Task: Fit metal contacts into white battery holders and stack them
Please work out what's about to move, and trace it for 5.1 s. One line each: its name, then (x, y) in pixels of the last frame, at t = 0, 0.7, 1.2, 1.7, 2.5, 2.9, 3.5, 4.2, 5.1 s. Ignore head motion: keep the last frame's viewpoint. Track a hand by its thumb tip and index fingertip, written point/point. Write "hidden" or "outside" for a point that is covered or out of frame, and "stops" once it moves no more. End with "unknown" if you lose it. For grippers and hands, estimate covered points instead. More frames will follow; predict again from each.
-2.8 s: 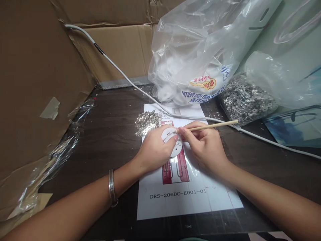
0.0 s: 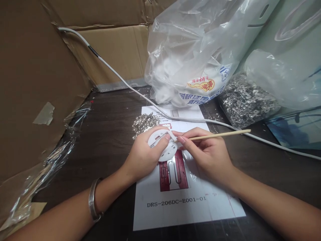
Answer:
round white battery holder: (163, 145) (162, 145) (172, 128) (165, 135) (169, 139) (169, 139) (168, 138) (166, 135) (165, 136)
wooden chopstick: (216, 136) (210, 151) (217, 150) (209, 149) (209, 149) (205, 150) (206, 149) (205, 152) (227, 123)
left hand: (170, 135)/(172, 134) (169, 134)/(171, 134) (176, 135)/(169, 123) (176, 148)/(170, 120) (179, 152)/(175, 126) (179, 152)/(176, 127) (179, 150)/(172, 126) (178, 145)/(169, 122) (177, 146)/(169, 123)
right hand: (179, 139)/(176, 145) (183, 135)/(180, 135) (188, 135)/(188, 135) (193, 140)/(181, 128) (181, 146)/(180, 137) (181, 146)/(179, 141) (180, 145)/(182, 147) (182, 143)/(184, 148) (217, 116)/(215, 116)

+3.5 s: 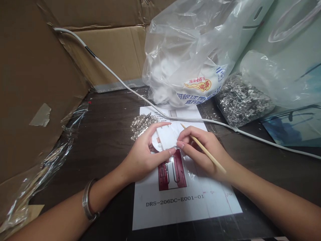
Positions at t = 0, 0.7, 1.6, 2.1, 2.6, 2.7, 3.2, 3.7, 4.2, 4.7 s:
wooden chopstick: (203, 149) (202, 151) (224, 122) (200, 134) (193, 141) (192, 141) (191, 142) stops
left hand: (177, 150)/(170, 126) (176, 144)/(167, 123) (175, 146)/(167, 123) (176, 149)/(169, 123) (179, 159)/(170, 125) (180, 157)/(170, 125) (178, 153)/(169, 125) (177, 152)/(170, 125) (180, 155)/(170, 125) (180, 155)/(170, 126)
right hand: (178, 145)/(180, 147) (180, 142)/(182, 147) (214, 116)/(212, 116) (196, 134)/(189, 131) (193, 139)/(192, 143) (192, 140)/(192, 144) (191, 141)/(192, 147) (190, 142)/(189, 144) (191, 141)/(192, 143) (189, 143)/(193, 146)

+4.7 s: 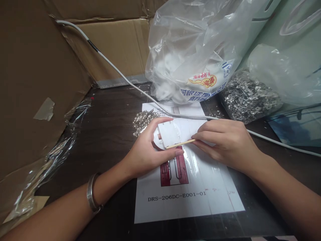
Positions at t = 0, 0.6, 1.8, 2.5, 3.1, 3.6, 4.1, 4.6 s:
round white battery holder: (167, 135) (167, 135) (168, 141) (170, 144) (169, 141) (174, 142) (177, 145) (180, 148)
wooden chopstick: (195, 140) (195, 140) (192, 146) (193, 148) (201, 138) (211, 143) (203, 126) (196, 127)
left hand: (183, 151)/(173, 122) (182, 151)/(173, 121) (179, 156)/(175, 124) (176, 159)/(185, 133) (182, 161)/(178, 124) (184, 163)/(180, 131) (172, 135)/(172, 142) (167, 132)/(169, 155)
right hand: (193, 139)/(196, 143) (193, 139)/(195, 140) (189, 150)/(185, 145) (191, 151)/(189, 152) (190, 146)/(188, 146) (188, 147)/(178, 139) (186, 135)/(196, 150) (184, 135)/(205, 146)

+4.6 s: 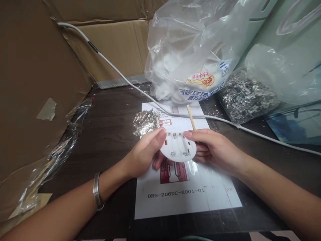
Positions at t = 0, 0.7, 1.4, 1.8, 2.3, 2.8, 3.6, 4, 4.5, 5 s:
round white battery holder: (178, 146) (172, 151) (173, 149) (172, 137) (173, 137) (166, 133) (164, 133) stops
wooden chopstick: (194, 126) (193, 138) (190, 138) (201, 135) (203, 161) (196, 139) (197, 137) (198, 136) (196, 134) (196, 134)
left hand: (165, 131)/(168, 153) (174, 142)/(175, 142) (176, 142)/(174, 142) (173, 138)/(173, 123) (180, 149)/(175, 124) (178, 148)/(169, 117) (177, 146)/(167, 121) (179, 148)/(170, 124) (180, 151)/(173, 124) (179, 151)/(170, 125)
right hand: (182, 133)/(202, 144) (180, 142)/(184, 153) (177, 141)/(192, 149) (183, 141)/(185, 141) (193, 142)/(183, 143) (189, 141)/(192, 145) (189, 141)/(193, 140) (189, 141)/(193, 140) (187, 135)/(192, 141) (186, 135)/(191, 142)

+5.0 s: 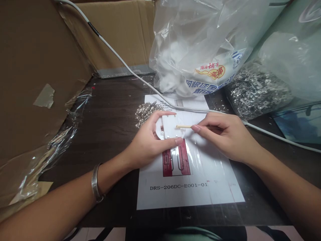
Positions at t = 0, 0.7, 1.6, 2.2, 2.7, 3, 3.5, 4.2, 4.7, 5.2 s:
wooden chopstick: (202, 127) (201, 131) (210, 112) (218, 131) (212, 137) (210, 135) (239, 127) (235, 136) (228, 142) (225, 146)
left hand: (184, 143)/(175, 117) (183, 140)/(172, 116) (183, 139)/(171, 117) (170, 111)/(178, 125) (174, 119)/(183, 128) (181, 132)/(180, 118) (185, 139)/(172, 115) (183, 140)/(172, 117) (183, 138)/(169, 119) (182, 137)/(167, 118)
right hand: (192, 128)/(196, 135) (191, 134)/(196, 139) (200, 114)/(198, 135) (193, 125)/(188, 113) (188, 126)/(184, 125) (190, 128)/(183, 122) (198, 126)/(192, 127) (189, 140)/(181, 137) (187, 139)/(177, 134) (186, 140)/(173, 135)

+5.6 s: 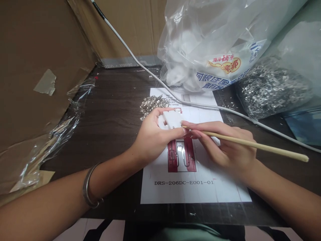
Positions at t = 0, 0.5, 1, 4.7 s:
round white battery holder: (172, 120) (171, 120) (178, 126) hidden
wooden chopstick: (241, 142) (237, 135) (233, 119) hidden
left hand: (190, 130)/(174, 112) (187, 128)/(173, 111) (194, 138)/(178, 116) (140, 86)/(141, 85)
right hand: (195, 135)/(184, 129) (192, 131)/(183, 128) (190, 124)/(188, 129) (212, 31)/(221, 41)

